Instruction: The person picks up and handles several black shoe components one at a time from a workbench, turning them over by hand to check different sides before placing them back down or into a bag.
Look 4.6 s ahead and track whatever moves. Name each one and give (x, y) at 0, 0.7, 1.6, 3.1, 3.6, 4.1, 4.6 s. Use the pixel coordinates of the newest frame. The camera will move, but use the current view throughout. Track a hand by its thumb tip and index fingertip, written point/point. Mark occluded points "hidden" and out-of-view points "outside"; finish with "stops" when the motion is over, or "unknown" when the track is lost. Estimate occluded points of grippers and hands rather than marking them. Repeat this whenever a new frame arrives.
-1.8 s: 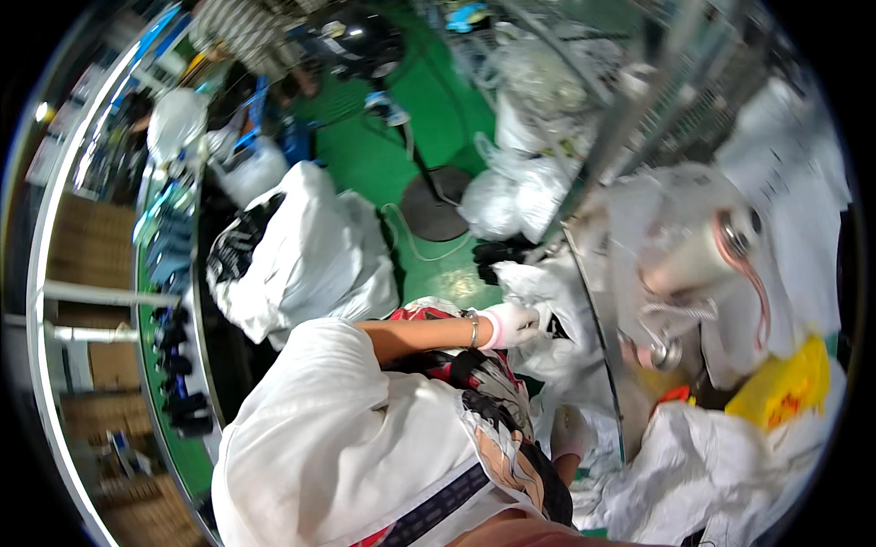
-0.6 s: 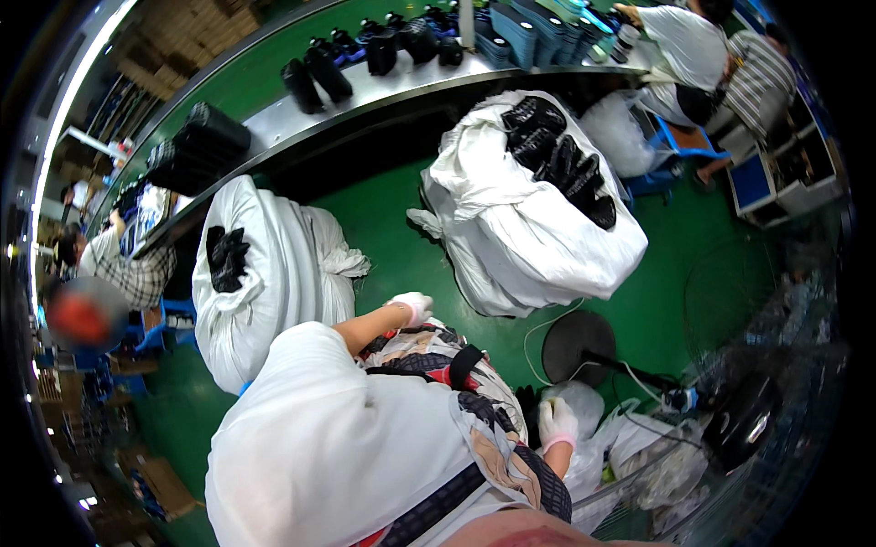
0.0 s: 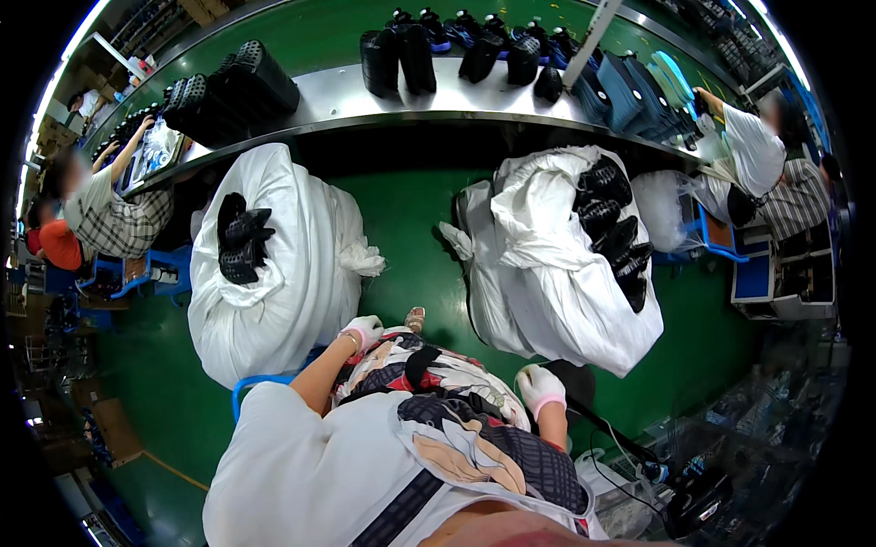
blue chair with wooden seat: (266, 387) (266, 387) hidden (314, 413) (344, 411) (407, 378) (471, 319)
left hand: (382, 329)/(378, 328) (356, 293)/(354, 296) (369, 178)/(367, 180) (424, 179)/(421, 179) (395, 176)/(392, 177) (335, 143)/(333, 144) (335, 134)/(323, 153)
right hand: (519, 374)/(524, 375) (486, 268)/(491, 272) (501, 304)/(502, 316) (319, 430)/(325, 430) (337, 417)/(340, 419) (380, 389)/(386, 390) (427, 327)/(429, 332)

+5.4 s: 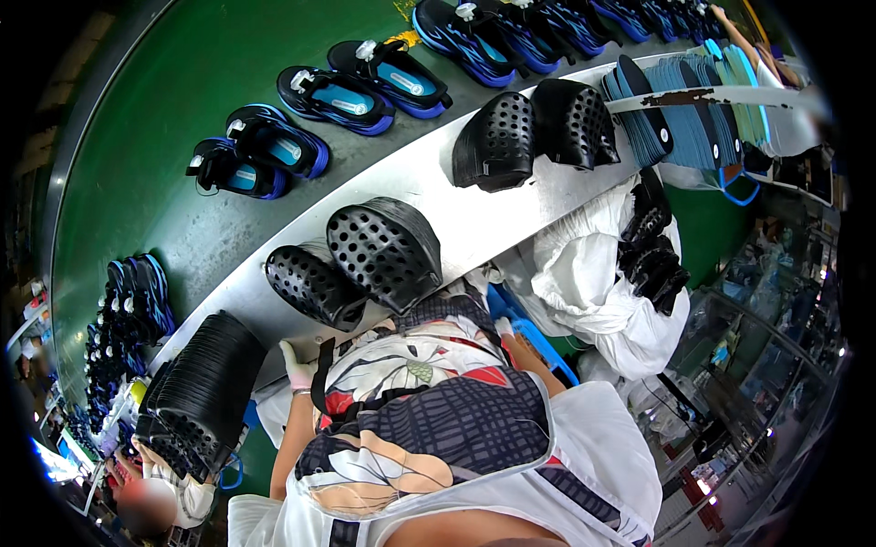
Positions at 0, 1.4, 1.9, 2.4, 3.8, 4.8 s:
black perforated shoe insert: (508, 137) (508, 137) (508, 137) (508, 137) (509, 128) (201, 204)
black and blue sneaker: (238, 171) (238, 171) (238, 171) (238, 171) (258, 132) hidden
left hand: (283, 341)/(300, 334) (287, 344)/(296, 325) (281, 335)/(286, 318) (293, 332)/(309, 323) (262, 148)/(248, 139) (158, 200)/(182, 168)
right hand: (491, 335)/(492, 335) (523, 234)/(524, 226) (526, 235)/(528, 227) (510, 196)/(512, 194) (512, 162)/(533, 126) (244, 233)/(254, 188)

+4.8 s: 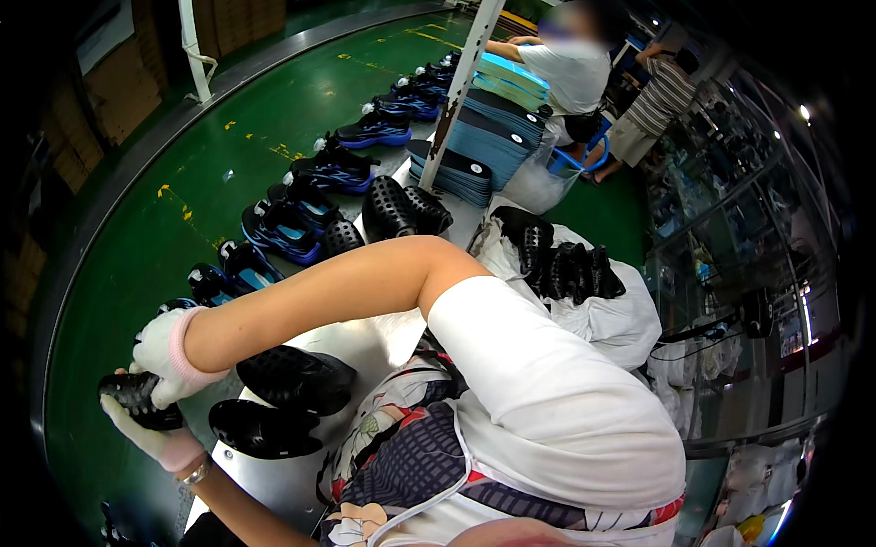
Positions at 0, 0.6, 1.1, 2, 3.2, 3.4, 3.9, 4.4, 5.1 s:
black perforated shoe insert: (138, 398) (177, 382) (158, 358) hidden hidden hidden hidden hidden hidden
black perforated shoe insert: (390, 208) hidden hidden hidden (385, 202) (392, 200) (126, 363) (119, 411) (165, 404)
black and blue sneaker: hidden (143, 385) (153, 372) (158, 370) (152, 391) (151, 392) hidden hidden (136, 433)
black and blue sneaker: (183, 365) (183, 365) (183, 365) (183, 365) (183, 365) (183, 365) hidden hidden (156, 373)
left hand: (105, 395)/(118, 370) (172, 401)/(176, 392) (200, 368)/(189, 362) (203, 368)/(196, 366) (174, 400)/(160, 388) (174, 394)/(160, 380) (110, 397)/(135, 352) (121, 402)/(123, 380) (194, 390)/(184, 382)
right hand: (169, 406)/(171, 375) (189, 384)/(198, 348) (165, 351)/(169, 323) (168, 366)/(161, 360) (397, 240)/(391, 219) (402, 233)/(397, 212) (175, 386)/(157, 367) (147, 407)/(159, 371) (174, 386)/(192, 358)

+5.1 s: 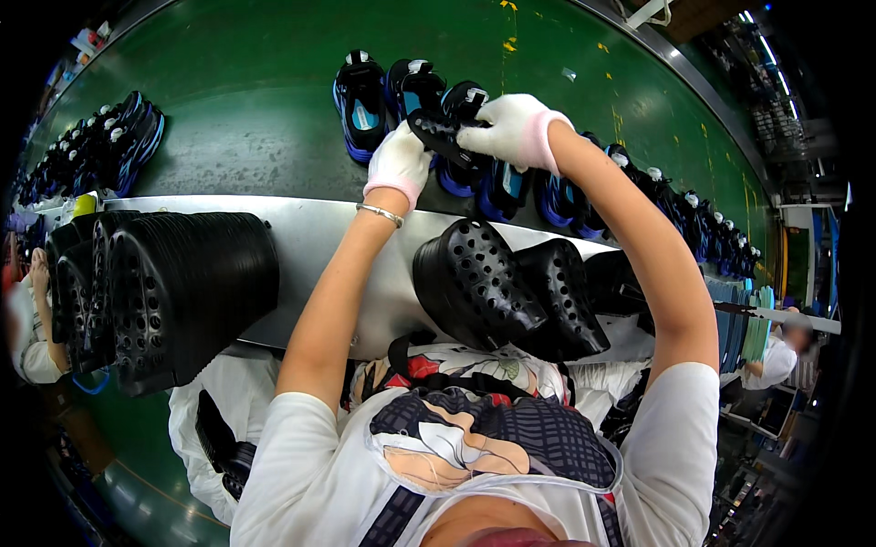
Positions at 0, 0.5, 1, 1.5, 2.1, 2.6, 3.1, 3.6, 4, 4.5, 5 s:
black and blue sneaker: (413, 96) (401, 100) (396, 104) (405, 92) (372, 109) (360, 104) (368, 103) (414, 108) (399, 113) (393, 114) (322, 92)
left hand: (426, 150)/(427, 135) (428, 153)/(422, 146) (422, 158)/(413, 150) (422, 138)/(412, 116) (380, 153)/(380, 118) (370, 143)/(361, 116) (403, 140)/(391, 123) (432, 144)/(412, 136) (422, 150)/(403, 126) (418, 149)/(400, 124) (409, 164)/(399, 134)
right hand: (466, 141)/(493, 150) (417, 112)/(426, 108) (422, 117)/(415, 107) (462, 122)/(473, 117) (672, 301)/(668, 296) (668, 305)/(665, 301) (673, 297)/(667, 295) (680, 309)/(678, 305) (689, 313)/(688, 307) (652, 293)/(659, 281) (635, 283)/(648, 268)

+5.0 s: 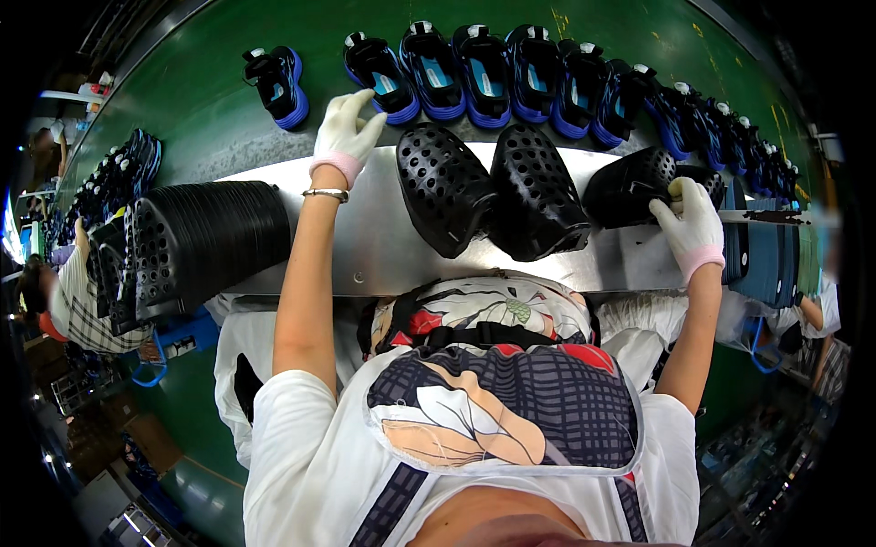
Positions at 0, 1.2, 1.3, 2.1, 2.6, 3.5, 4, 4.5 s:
black perforated shoe insert: (654, 178) (652, 180) (652, 179) (569, 60) (353, 103) (380, 61) hidden hidden
black and blue sneaker: (433, 72) (409, 75) (407, 74) (388, 71) (388, 71) (381, 66) (383, 67) (378, 72)
left hand: (383, 115)/(370, 90) (404, 97)/(383, 75) (402, 98)/(381, 76) (348, 7)/(388, 8) (320, 64)/(343, 68) (416, 100)/(409, 93) (419, 108)/(412, 102) (413, 110)/(403, 105)
right hand: (657, 204)/(671, 187) (647, 200)/(676, 181) (643, 200)/(671, 181) (604, 118)/(616, 38) (360, 129)/(406, 105) (396, 59)/(419, 51) (393, 71)/(397, 68) (383, 68)/(381, 63)

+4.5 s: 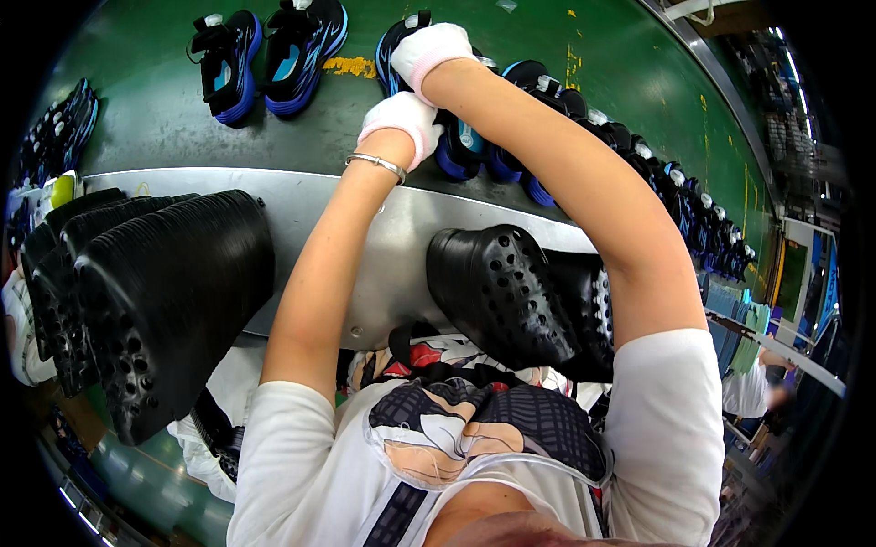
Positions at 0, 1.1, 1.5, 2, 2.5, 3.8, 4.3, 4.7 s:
black perforated shoe insert: hidden (680, 302) (681, 295) (689, 303) (635, 205) (456, 102) hidden hidden
black and blue sneaker: (402, 66) (332, 52) (322, 69) stops
black and blue sneaker: (463, 141) (463, 141) (501, 126) (521, 127) hidden (408, 72) (399, 62) (399, 69)
left hand: (439, 129)/(424, 116) (378, 95)/(365, 61) (410, 124)/(403, 101) (431, 122)/(429, 88) (520, 104)/(551, 88) (453, 142)/(451, 117) (452, 140)/(437, 131) (446, 138)/(433, 128)
right hand: (422, 71)/(418, 62) (704, 326)/(705, 318) (659, 314)/(671, 302) (669, 320)/(682, 310) (603, 287)/(625, 253) (486, 117)/(518, 121) (429, 91)/(434, 84) (415, 84)/(424, 78)

